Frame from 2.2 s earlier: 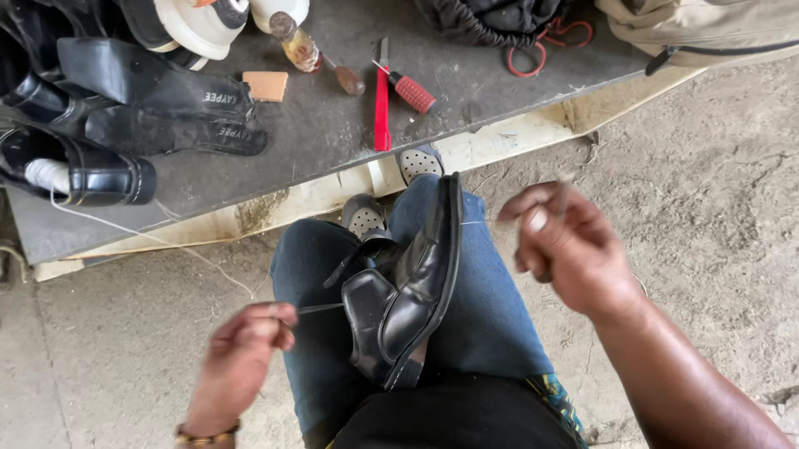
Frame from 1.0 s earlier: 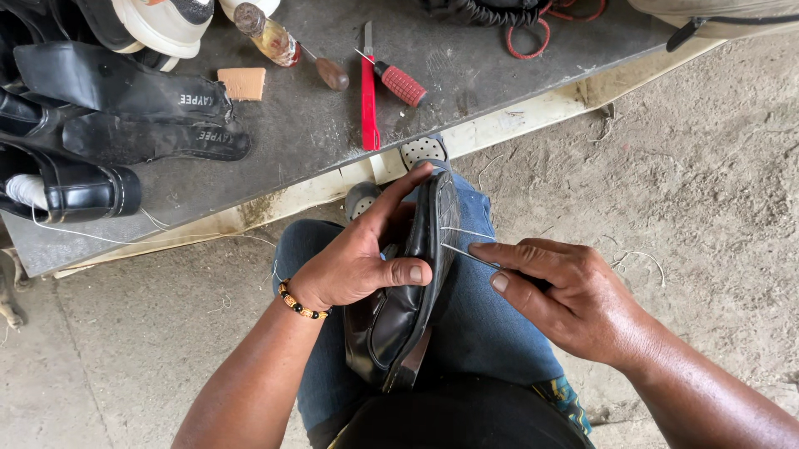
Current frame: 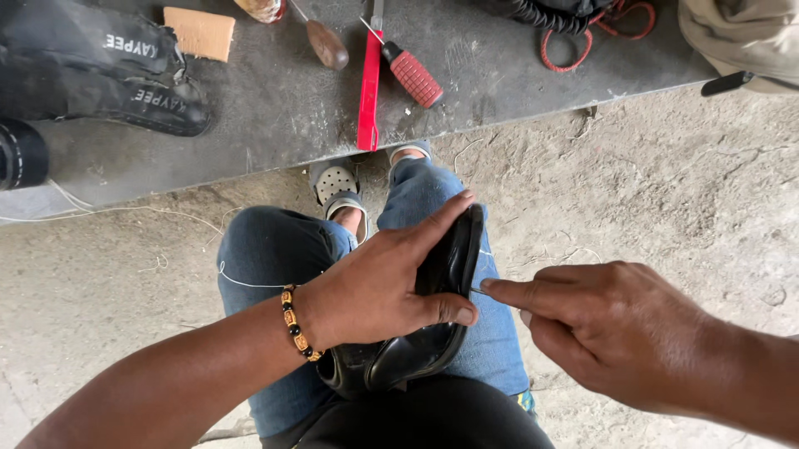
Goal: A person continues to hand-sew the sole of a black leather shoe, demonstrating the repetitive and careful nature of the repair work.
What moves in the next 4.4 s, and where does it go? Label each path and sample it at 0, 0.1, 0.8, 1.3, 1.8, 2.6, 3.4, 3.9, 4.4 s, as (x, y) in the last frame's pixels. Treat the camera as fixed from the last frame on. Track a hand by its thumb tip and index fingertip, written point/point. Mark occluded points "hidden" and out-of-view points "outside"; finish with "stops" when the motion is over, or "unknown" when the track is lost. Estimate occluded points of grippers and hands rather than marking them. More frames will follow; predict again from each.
black leather shoe with strap: (418, 334) (418, 333) (421, 318) (418, 317) (428, 289) (425, 302) (387, 301) (378, 300) (378, 303)
dark-handled stitching awl: (489, 294) (488, 293) (546, 309) (538, 308) (519, 296) (516, 306) (600, 389) (538, 386) (512, 340)
white sewing thread: (222, 268) (222, 268) (222, 268) (222, 409) (225, 312) (231, 326) (204, 381) (219, 343) (223, 338)
left hand: (477, 325)/(469, 195) (476, 322)/(465, 196) (347, 296)/(355, 234) outside (375, 323)/(392, 316) (385, 282)/(413, 275) (371, 283)/(406, 281) (293, 347)/(327, 326) (310, 354)/(344, 333)
right hand: (535, 321)/(487, 291) (532, 322)/(484, 291) (528, 330)/(507, 306) (526, 328)/(513, 301) (511, 317)/(523, 324) (505, 326)/(551, 336) (631, 423)/(587, 417) (534, 376)/(501, 385) (508, 334)/(499, 331)

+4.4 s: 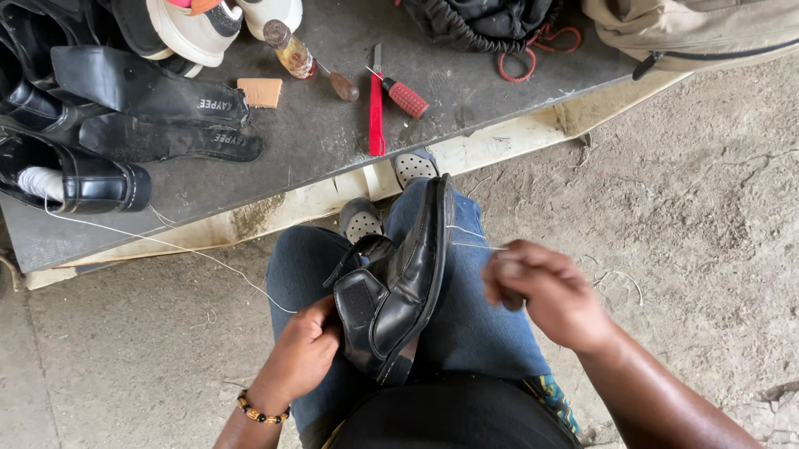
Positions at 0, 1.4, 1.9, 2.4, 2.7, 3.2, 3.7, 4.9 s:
dark-handled stitching awl: (509, 284) (540, 265) (719, 276) (514, 236) (526, 242) (470, 255) (538, 261) (491, 251)
white sewing thread: (268, 297) (266, 305) (279, 322) (297, 336) (269, 287) (306, 312) (246, 265) (280, 218)
left hand: (340, 335)/(368, 318) (346, 341)/(356, 318) (341, 343)/(350, 343) (275, 362)/(267, 360) (318, 337)/(323, 319) (301, 326)/(268, 360) (381, 310)/(350, 233) (440, 276)/(418, 233)
right hand: (505, 279)/(497, 278) (538, 283)/(524, 277) (779, 238)/(787, 227) (508, 238)/(483, 234) (489, 264)/(483, 226) (432, 286)/(471, 265) (532, 261)/(511, 251) (488, 263)/(467, 238)

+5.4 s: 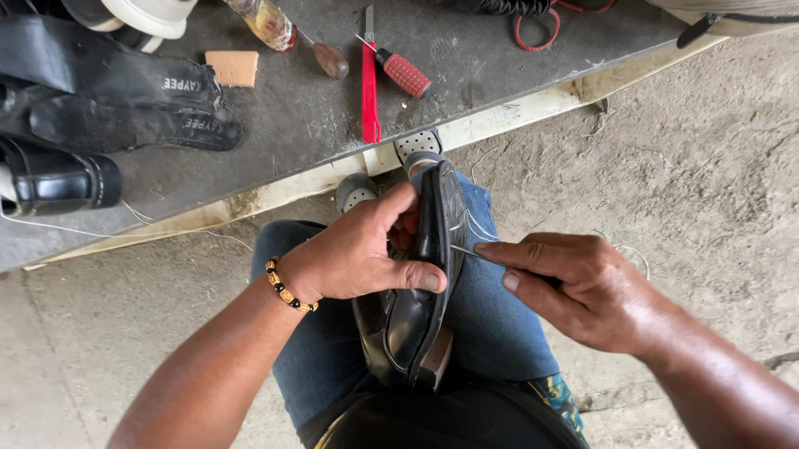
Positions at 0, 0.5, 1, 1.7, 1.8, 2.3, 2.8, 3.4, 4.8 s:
black leather shoe with strap: (412, 289) (444, 293) (445, 293) (446, 284) (450, 281) (459, 279) (458, 282) (469, 277) (428, 285)
dark-handled stitching awl: (506, 264) (511, 260) (503, 253) (560, 243) (558, 246) (582, 235) (550, 252) (547, 249) (522, 240)
white sewing thread: (243, 243) (243, 243) (243, 243) (243, 243) (243, 243) (209, 349) (228, 364) (273, 319) (270, 310)
left hand: (442, 293)/(450, 214) (497, 306)/(460, 244) (499, 304)/(467, 241) (364, 293)/(383, 261) (367, 346)/(371, 309) (356, 316)/(361, 307) (399, 316)/(420, 321) (457, 279)/(476, 273) (381, 326)/(368, 260)
right hand: (511, 286)/(478, 253) (567, 280)/(511, 255) (548, 269)/(497, 252) (543, 266)/(526, 249) (543, 266)/(529, 252) (572, 258)/(559, 243) (554, 272)/(542, 261) (538, 272)/(549, 283) (533, 254)/(514, 240)

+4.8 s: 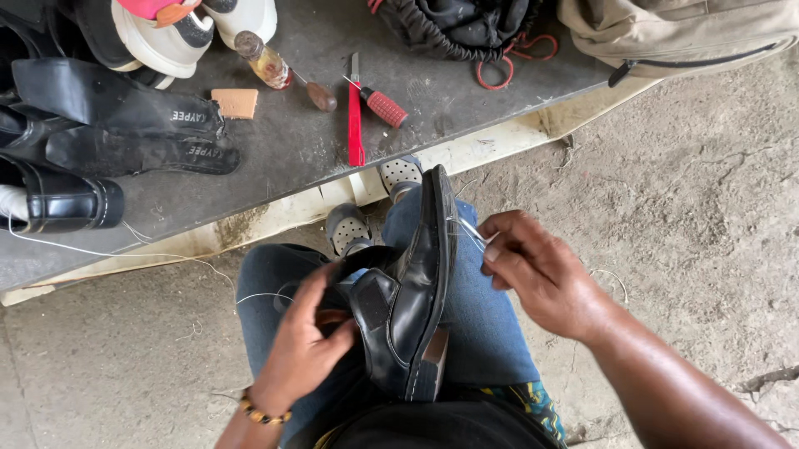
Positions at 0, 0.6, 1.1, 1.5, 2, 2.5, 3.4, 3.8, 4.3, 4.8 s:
black leather shoe with strap: (406, 293) (407, 290) (406, 290) (405, 291) (407, 294) (409, 290) (411, 288) (409, 281) (415, 286) (436, 281)
dark-handled stitching awl: (487, 246) (506, 243) (513, 250) (732, 283) (503, 240) (496, 228) (513, 257) (492, 262) (484, 254) (487, 262)
white sewing thread: (256, 296) (268, 291) (272, 291) (271, 295) (269, 295) (277, 292) (244, 239) stops
left hand: (362, 333)/(349, 270) (378, 327)/(360, 259) (383, 320)/(362, 255) (394, 318)/(358, 260) (388, 314)/(396, 305) (346, 324)/(344, 339) (436, 284)/(408, 234) (431, 281)/(415, 234) (450, 291)/(414, 249) (482, 301)/(450, 252)
right hand: (497, 258)/(481, 247) (503, 258)/(486, 252) (504, 263)/(493, 262) outside (488, 236)/(478, 239) (453, 266)/(494, 255) (529, 281)/(506, 247) (492, 279)/(469, 254) (513, 278)/(471, 252) (534, 276)/(483, 261)

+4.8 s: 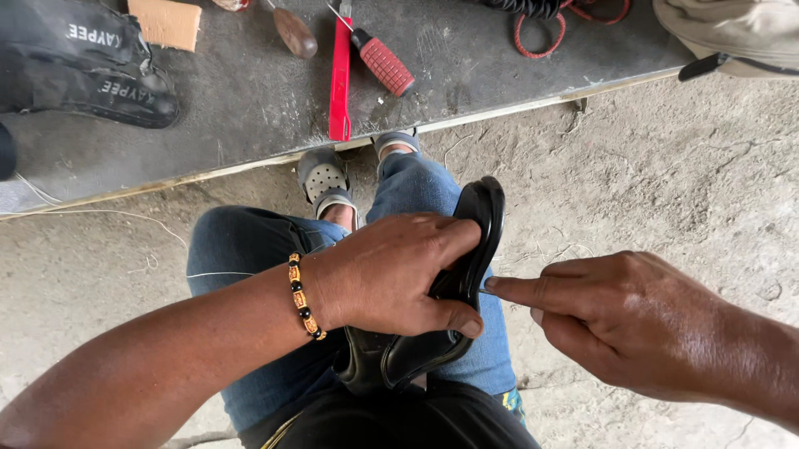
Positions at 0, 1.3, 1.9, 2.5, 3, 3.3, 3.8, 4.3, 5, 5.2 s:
black leather shoe with strap: (431, 312) (409, 328) (419, 305) (436, 288) (447, 312) (435, 298) (410, 292) (406, 331) (405, 308) (401, 303)
dark-handled stitching awl: (493, 293) (535, 333) (538, 290) (562, 266) (541, 298) (525, 284) (550, 331) (500, 289) (530, 286) (537, 290)
white sewing thread: (212, 274) (212, 274) outside (302, 425) (218, 340) (229, 328) (209, 337) (261, 305) (499, 279) (500, 278)
left hand: (482, 346)/(452, 276) (373, 348)/(367, 266) outside outside/(277, 442) (412, 308)/(438, 317) (426, 296)/(449, 308) (402, 279)/(428, 298) (228, 295)/(249, 259) (369, 317)/(357, 251) (370, 322)/(369, 276)
right hand: (547, 321)/(489, 291) (514, 350)/(500, 335) (526, 308)/(513, 295) (552, 287)/(536, 260) (527, 319)/(535, 327) (508, 305)/(529, 314) (567, 345)/(536, 345) (456, 309)/(482, 304) (519, 303)/(497, 290) (531, 299)/(511, 281)

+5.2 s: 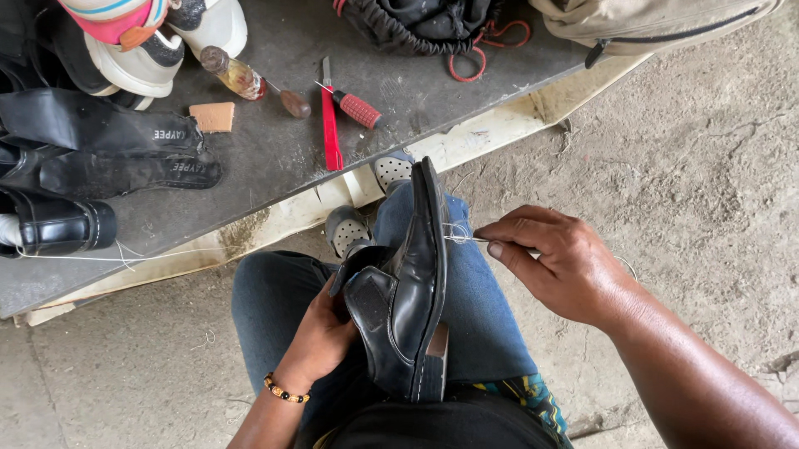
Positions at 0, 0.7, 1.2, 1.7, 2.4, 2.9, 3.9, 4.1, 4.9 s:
black leather shoe with strap: (399, 289) (400, 289) (400, 290) (399, 289) (402, 292) (396, 291) (402, 282) (405, 284) (424, 279)
dark-handled stitching awl: (499, 243) (518, 251) (534, 240) (521, 255) (475, 239) (567, 233) (478, 262) (471, 256) (461, 252)
white sewing thread: (458, 232) (459, 234) (330, 318) (302, 279) (329, 316) (228, 264) (255, 231) stops
left hand: (379, 316)/(374, 277) (384, 304)/(374, 262) (329, 334)/(325, 350) (352, 334)/(359, 323) (336, 337)/(327, 365) (322, 276)/(297, 261) (417, 286)/(387, 244) (429, 292)/(392, 251) (458, 292)/(427, 247)
right hand: (496, 251)/(478, 242) (508, 272)/(486, 267) (501, 250)/(503, 263) (525, 236)/(538, 272) (441, 276)/(464, 242) (564, 234)/(541, 227) (479, 279)/(454, 255) (489, 277)/(454, 254) (497, 261)/(454, 254)

